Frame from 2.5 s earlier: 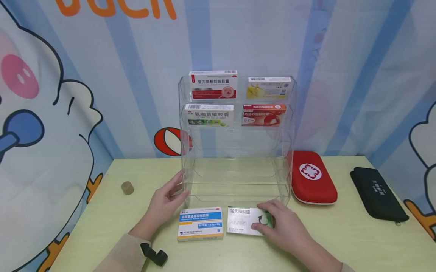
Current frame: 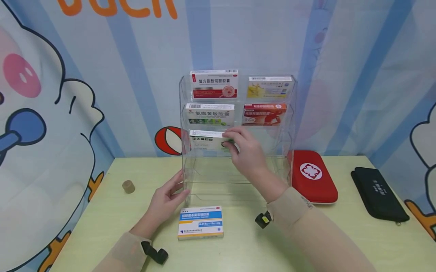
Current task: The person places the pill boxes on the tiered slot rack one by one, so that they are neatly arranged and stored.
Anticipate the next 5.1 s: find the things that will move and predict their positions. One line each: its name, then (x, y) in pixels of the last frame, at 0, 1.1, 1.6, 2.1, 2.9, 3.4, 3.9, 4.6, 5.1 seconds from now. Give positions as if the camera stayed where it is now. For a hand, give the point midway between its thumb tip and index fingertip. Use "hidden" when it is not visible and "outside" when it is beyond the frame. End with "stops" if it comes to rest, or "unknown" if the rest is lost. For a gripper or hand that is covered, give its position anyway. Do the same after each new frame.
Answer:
right hand: (222, 139) (219, 141) (222, 145) (218, 160) (213, 193) (215, 203) (214, 208) (214, 211) (219, 208)

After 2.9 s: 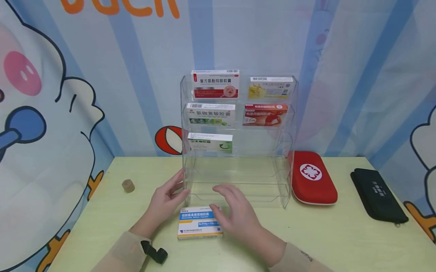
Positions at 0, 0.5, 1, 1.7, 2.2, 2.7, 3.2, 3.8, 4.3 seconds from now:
white, blue and orange pill box: (200, 222) (200, 222) (200, 222) (201, 223) (207, 222) (227, 184) (250, 149) (267, 130) (264, 133)
right hand: (213, 192) (215, 203) (214, 208) (213, 211) (219, 208) (241, 178) (267, 149) (282, 131) (276, 131)

